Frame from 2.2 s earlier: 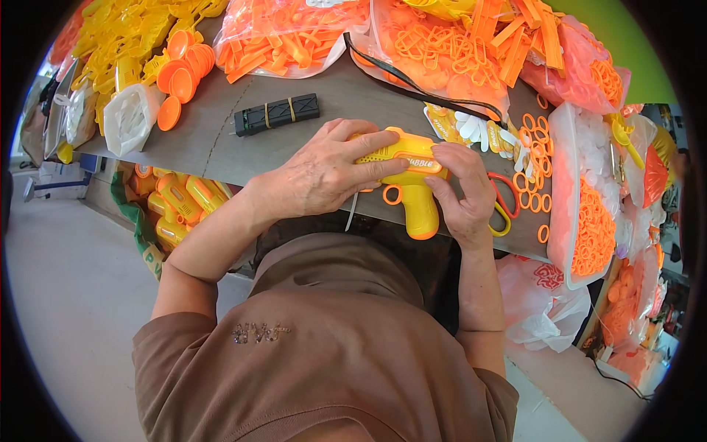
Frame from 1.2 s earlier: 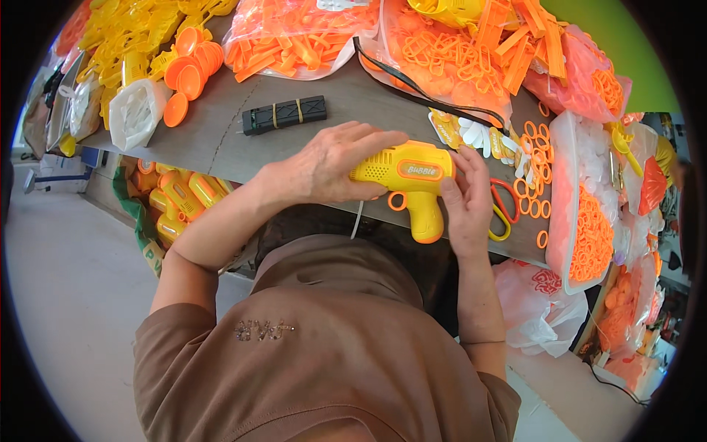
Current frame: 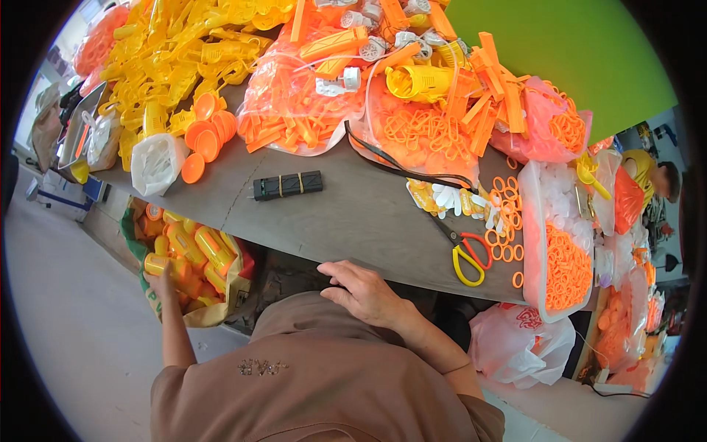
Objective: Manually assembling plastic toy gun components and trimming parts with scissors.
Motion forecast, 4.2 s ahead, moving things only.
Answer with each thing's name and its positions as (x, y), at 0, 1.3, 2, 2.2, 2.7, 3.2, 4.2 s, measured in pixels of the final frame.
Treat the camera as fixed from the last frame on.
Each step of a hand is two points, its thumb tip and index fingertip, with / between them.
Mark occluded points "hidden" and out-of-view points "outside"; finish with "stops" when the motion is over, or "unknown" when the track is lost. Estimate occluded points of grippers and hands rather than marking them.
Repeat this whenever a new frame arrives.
assembled yellow bubble gun: (160, 266) (161, 238) hidden hidden hidden hidden hidden
yellow toy gun shell half: hidden hidden hidden hidden (250, 9) (220, 33) (360, 217)
left hand: (163, 261)/(145, 264) (172, 236)/(149, 238) (150, 221)/(135, 215) (148, 141)/(137, 125) (239, 32)/outside (203, 48)/(211, 28) (340, 249)/(331, 231)
right hand: (325, 298)/(324, 269) (378, 274)/(376, 251) (373, 274)/(372, 261) (376, 262)/(377, 256) (386, 260)/(387, 254) (381, 259)/(383, 254) (389, 225)/(387, 208)

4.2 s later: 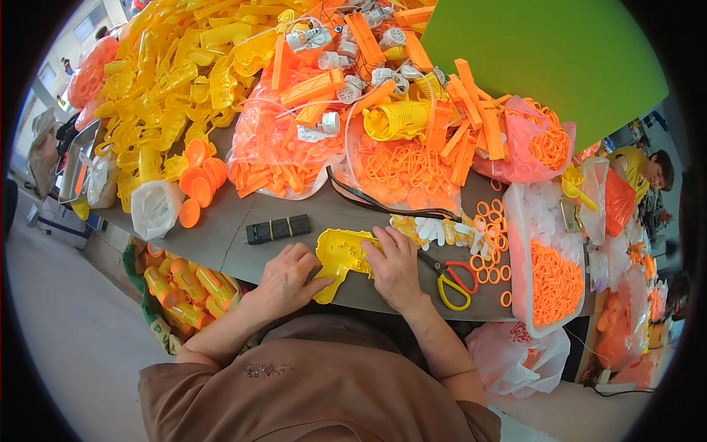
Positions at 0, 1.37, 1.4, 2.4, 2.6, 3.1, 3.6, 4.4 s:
white motor unit with tube: (319, 127) (324, 130) (323, 131) (307, 140) (320, 141) (308, 121) (322, 92) (361, 92)
orange battery compartment: hidden (410, 77) (410, 77) (430, 105) (426, 102) (410, 110) (392, 108) (371, 161)
left hand: (327, 285)/(317, 269) (331, 150)/(327, 141) (334, 153)/(326, 139) (289, 124)/(312, 131) (326, 143)/(333, 141) (322, 139)/(325, 123) (336, 120)/(352, 101) (385, 113)/(384, 113)
right hand: (372, 259)/(369, 243) (450, 45)/(439, 60) (452, 48)/(440, 63) (485, 90)/(462, 109) (464, 93)/(450, 105) (442, 111)/(430, 114) (414, 106)/(406, 115) (388, 133)/(395, 130)

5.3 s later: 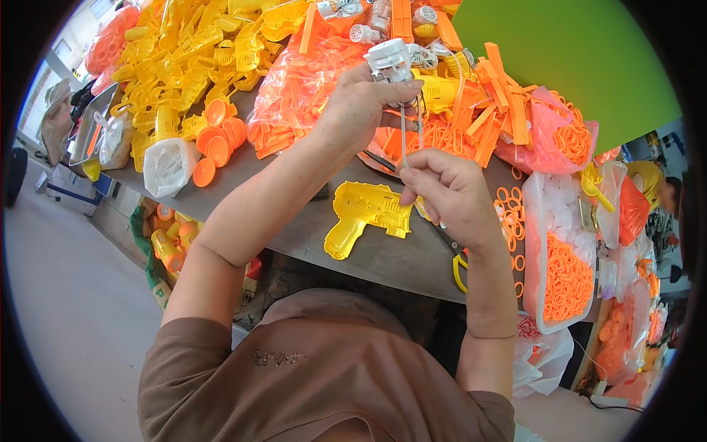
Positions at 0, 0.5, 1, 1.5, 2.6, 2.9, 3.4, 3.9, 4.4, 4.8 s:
white motor unit with tube: (390, 64) (377, 59) (393, 70) (412, 51) (381, 187) (381, 188) (397, 188) (400, 195) (402, 205) (408, 207)
orange battery compartment: (398, 133) (398, 135) (396, 140) (406, 90) (408, 156) stops
left hand: (418, 81)/(414, 75) (407, 78)/(397, 71) (413, 95)/(407, 89) (416, 51)/(409, 42) unknown
right hand: (408, 176)/(403, 173) (361, 223)/(350, 216) (424, 126)/(412, 129) (422, 77)/(421, 83) (394, 224)/(400, 229) (389, 223)/(396, 228) (389, 226)/(399, 213) (393, 242)/(396, 222) (416, 221)/(430, 200) (421, 208)/(427, 191)

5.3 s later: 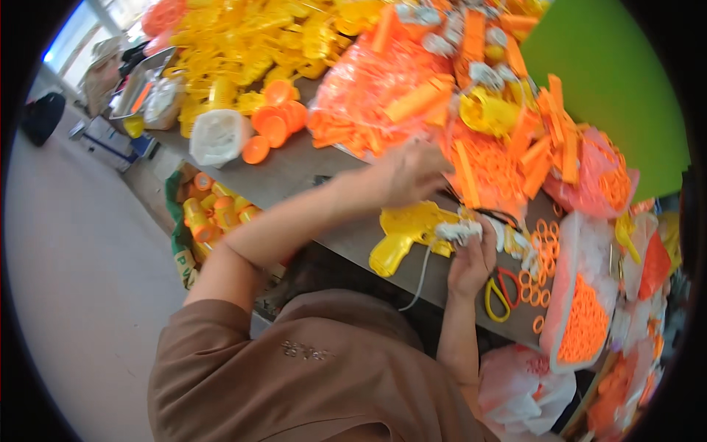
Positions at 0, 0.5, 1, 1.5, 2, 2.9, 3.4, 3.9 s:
yellow toy gun shell half: (411, 229) (411, 229) (411, 229) (411, 229) (411, 229) (414, 239) (419, 232) (425, 225)
white motor unit with tube: (458, 232) (453, 236) (454, 228) (445, 223) (444, 224) (440, 223) (441, 223) (445, 218)
orange battery compartment: (466, 175) (472, 197) (397, 203) (397, 223) stops
left hand: (441, 183)/(450, 174) (463, 191)/(471, 193) (377, 201)/(407, 190) (400, 240)/(419, 203) (401, 230)/(410, 212) (411, 224)/(407, 208) (404, 222)/(411, 208) (405, 218)/(413, 200)
right hand: (474, 236)/(479, 216) (471, 239)/(474, 219) (473, 233)/(474, 218) (453, 228)/(464, 220) (457, 231)/(462, 222) (452, 231)/(458, 223) (456, 230)/(459, 222) (463, 226)/(461, 220)

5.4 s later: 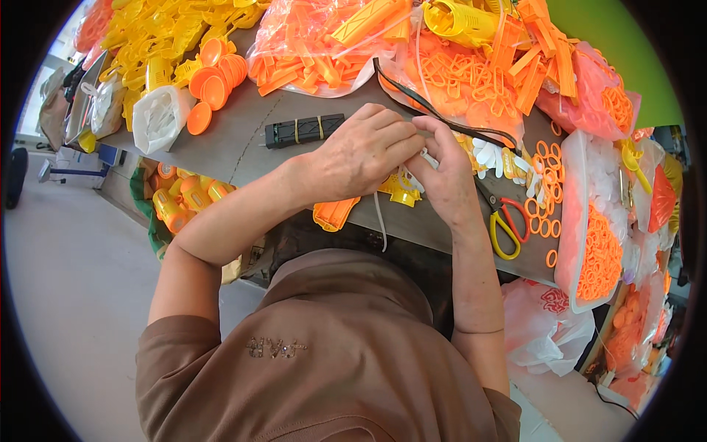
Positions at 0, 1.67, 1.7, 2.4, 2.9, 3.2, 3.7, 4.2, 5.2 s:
yellow toy gun shell half: (395, 183) (382, 151) (384, 150) (402, 167) (384, 149) (385, 138) (370, 134) stops
white motor unit with tube: (424, 157) (389, 122) (391, 121) (420, 153) (414, 131) stops
orange battery compartment: (337, 208) (344, 185) (343, 184) (352, 198) (363, 190) (363, 175) (366, 147) stops
red and yellow scissors: (500, 218) (500, 218) (500, 218) (500, 218) (500, 218) (500, 218) (499, 214) (459, 271) (405, 279)
left hand: (389, 163)/(421, 148) (372, 146)/(385, 106) (371, 147)/(384, 106) (403, 161)/(414, 140) (376, 165)/(390, 136) (377, 149)/(389, 122) (362, 260)/(362, 252) (384, 249)/(396, 244) (385, 250)/(399, 242)
right hand: (406, 155)/(415, 125) (389, 168)/(419, 95) (388, 169)/(419, 96) (417, 185)/(435, 131) (360, 264)/(356, 246) (380, 279)/(374, 254) (509, 227)/(509, 205) (450, 286)/(460, 248) (389, 283)/(394, 260)

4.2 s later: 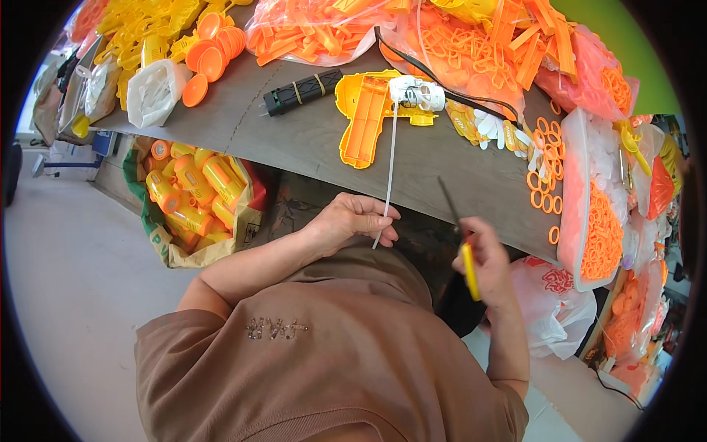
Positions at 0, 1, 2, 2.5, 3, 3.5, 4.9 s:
red and yellow scissors: (464, 243) (408, 250) (500, 183) stops
left hand: (386, 220)/(398, 216) (387, 220)/(402, 214) (179, 68)/(176, 59) (408, 187)/(427, 168) (420, 166)/(420, 154) (421, 163)/(419, 153) (423, 139)/(419, 134)
right hand: (454, 260)/(463, 221) (391, 256)/(395, 233) (409, 203)/(422, 189) (425, 181)/(431, 176) (601, 142)/(601, 140) (599, 179)/(604, 178) (462, 139)/(449, 115)

